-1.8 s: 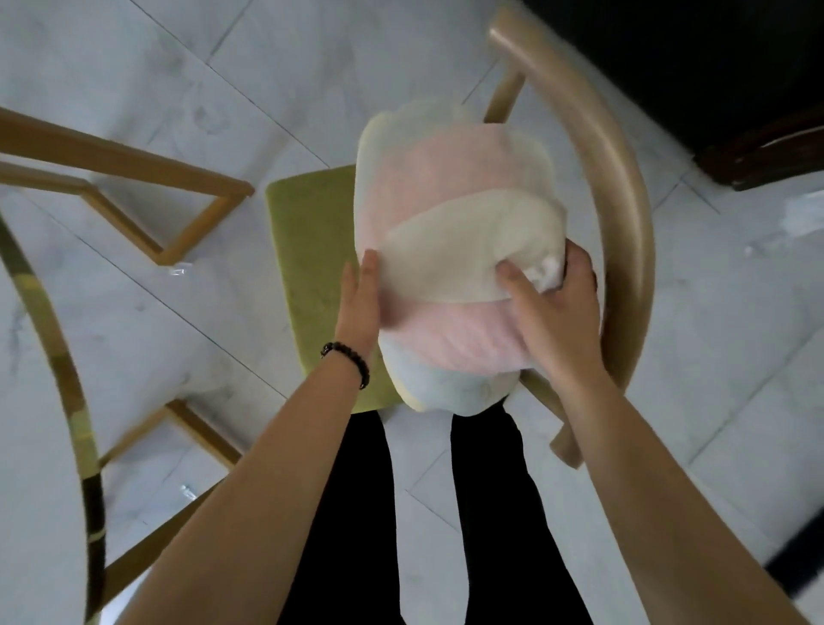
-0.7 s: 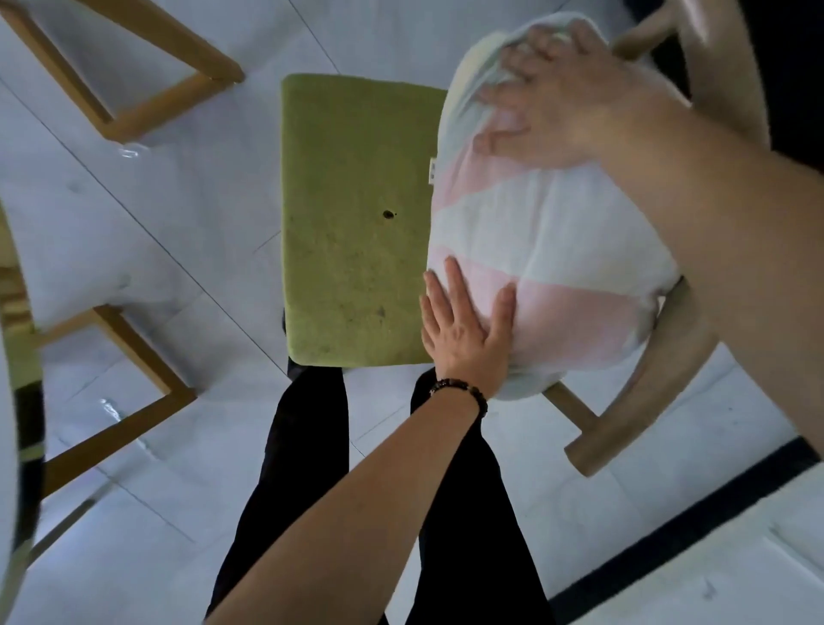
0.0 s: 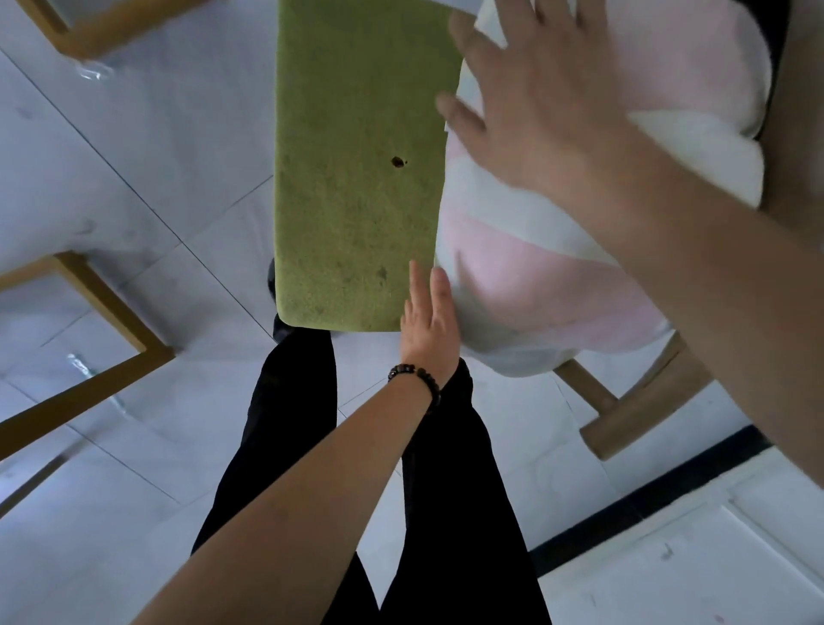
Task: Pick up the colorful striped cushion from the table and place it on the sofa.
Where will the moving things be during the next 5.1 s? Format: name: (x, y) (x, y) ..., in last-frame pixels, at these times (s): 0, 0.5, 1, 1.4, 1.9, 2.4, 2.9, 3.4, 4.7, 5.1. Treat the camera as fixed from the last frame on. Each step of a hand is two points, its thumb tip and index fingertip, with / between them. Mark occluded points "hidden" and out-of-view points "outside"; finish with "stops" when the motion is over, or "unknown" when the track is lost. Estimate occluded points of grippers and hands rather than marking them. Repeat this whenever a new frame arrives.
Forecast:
pastel pink and white cushion: (599, 187) (599, 180) (595, 182) (566, 214) stops
left hand: (442, 275)/(418, 262) (449, 197)/(420, 192) (542, 45)/(502, 23) (364, 440)/(343, 299) unknown
right hand: (450, 86)/(480, 6) (547, 304)/(619, 174) (551, 336)/(603, 204) (696, 393)/(774, 272) unknown

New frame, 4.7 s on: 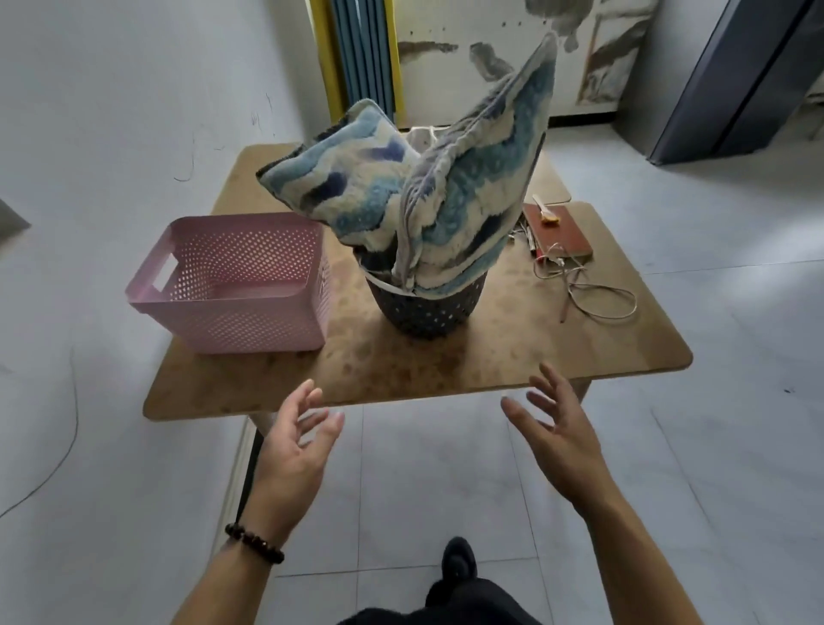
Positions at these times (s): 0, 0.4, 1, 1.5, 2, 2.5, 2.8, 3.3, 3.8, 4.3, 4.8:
blue and cream wavy-striped cushion: (474, 187) (474, 187) (476, 170) (443, 112) (594, 2) (752, 198) outside hidden hidden hidden hidden
left hand: (336, 414)/(314, 377) (384, 289)/(364, 263) (408, 287)/(390, 295) (415, 282)/(408, 289) (417, 223)/(415, 228) (568, 272)/(613, 237) (777, 567)/outside unknown

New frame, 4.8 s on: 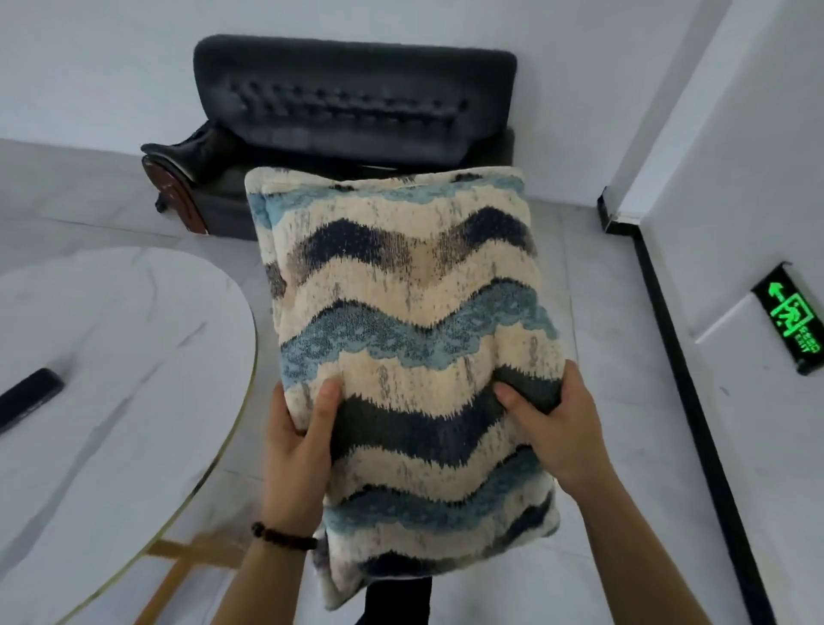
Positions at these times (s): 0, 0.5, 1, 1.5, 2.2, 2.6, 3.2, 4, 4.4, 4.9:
blue and cream wavy-striped cushion: (412, 380) (476, 160) (445, 89) (372, 63) (259, 33) (225, 36) (229, 100) (261, 115) (272, 122) (268, 117)
left hand: (332, 374)/(323, 362) (431, 143)/(425, 144) (419, 84)/(407, 90) (350, 68)/(341, 77) (238, 34)/(231, 39) (204, 47)/(199, 51) (215, 91)/(216, 81) (246, 108)/(241, 111) (251, 115)/(252, 109) (254, 115)/(241, 110)
right hand: (495, 388)/(524, 366) (520, 179)/(535, 167) (475, 99)/(480, 85) (394, 58)/(397, 45) (280, 39)/(285, 32) (245, 48)/(246, 33) (231, 114)/(233, 108) (272, 121)/(281, 112) (290, 122)/(295, 113) (278, 117)/(282, 108)

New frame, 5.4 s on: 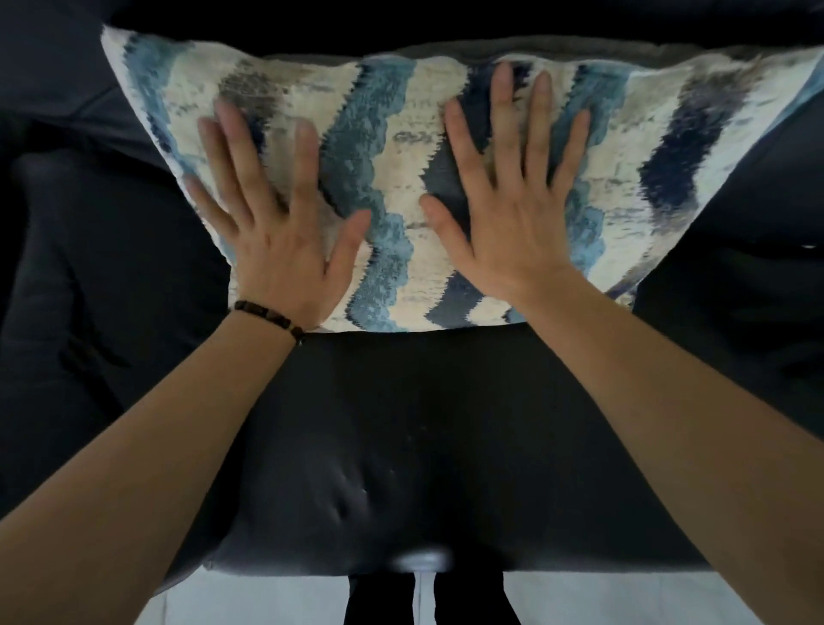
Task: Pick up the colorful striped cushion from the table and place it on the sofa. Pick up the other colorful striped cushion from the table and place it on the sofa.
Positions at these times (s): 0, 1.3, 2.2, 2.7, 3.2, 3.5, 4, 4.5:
blue and cream wavy-striped cushion: (444, 180) (451, 208) (458, 198) (452, 187) (473, 223) (473, 223) (473, 223) hidden
left hand: (363, 207)/(291, 128) (293, 273)/(225, 298) (314, 195)/(227, 175) (345, 286)/(289, 266) unknown
right hand: (428, 194)/(463, 109) (522, 279)/(619, 282) (581, 198)/(695, 177) (555, 272)/(636, 251) unknown

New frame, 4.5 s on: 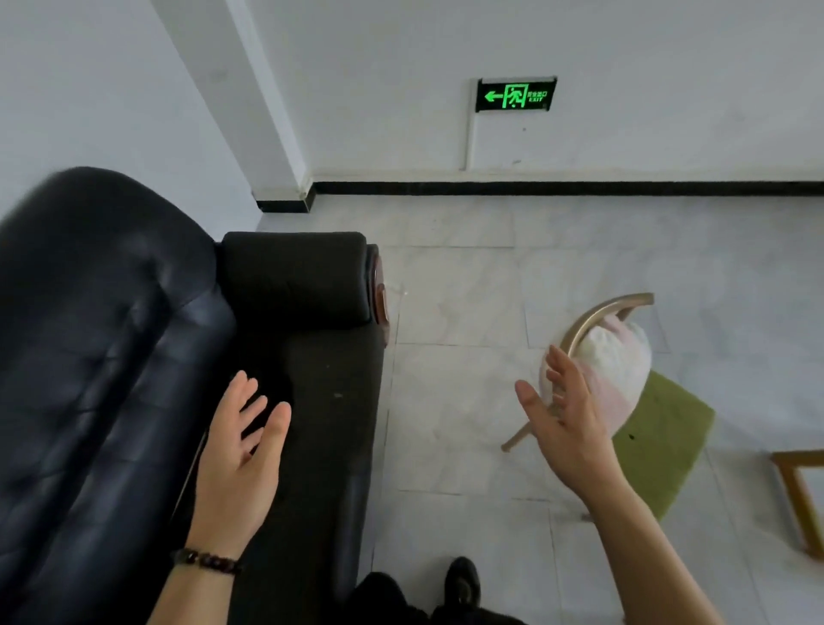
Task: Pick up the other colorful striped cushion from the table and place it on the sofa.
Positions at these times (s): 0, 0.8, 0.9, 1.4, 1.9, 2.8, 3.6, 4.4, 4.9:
left hand: (283, 406)/(243, 366) (540, 92)/(536, 81) (576, 89)/(574, 76) (727, 6)/(716, 5) outside outside outside outside outside
right hand: (520, 384)/(551, 346) (676, 147)/(707, 153) (695, 161)/(723, 168) (814, 85)/outside outside outside outside outside outside

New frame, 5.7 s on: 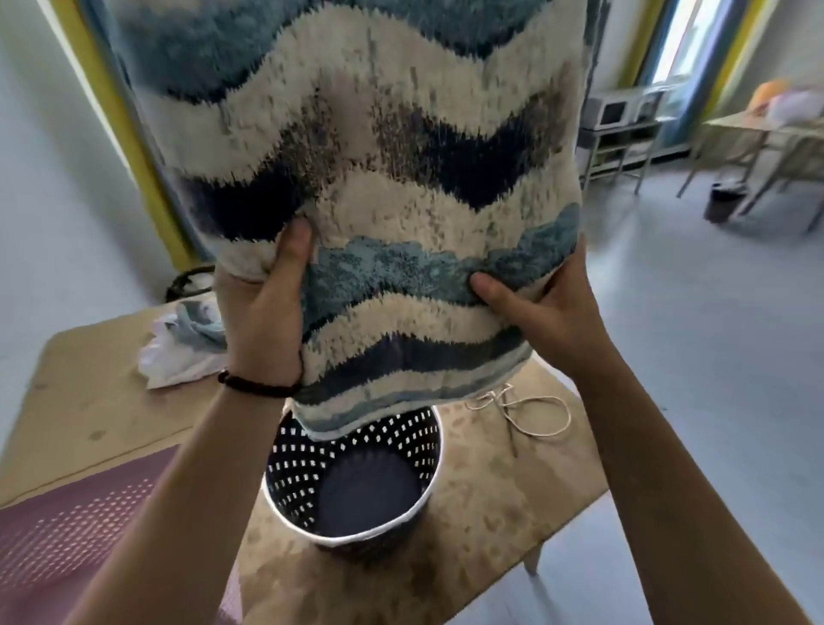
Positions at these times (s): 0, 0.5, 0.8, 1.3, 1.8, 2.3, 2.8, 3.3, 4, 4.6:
blue and cream wavy-striped cushion: (373, 180) outside hidden hidden hidden hidden hidden hidden hidden hidden
left hand: (305, 221)/(285, 189) outside unknown
right hand: (476, 284)/(527, 224) outside unknown

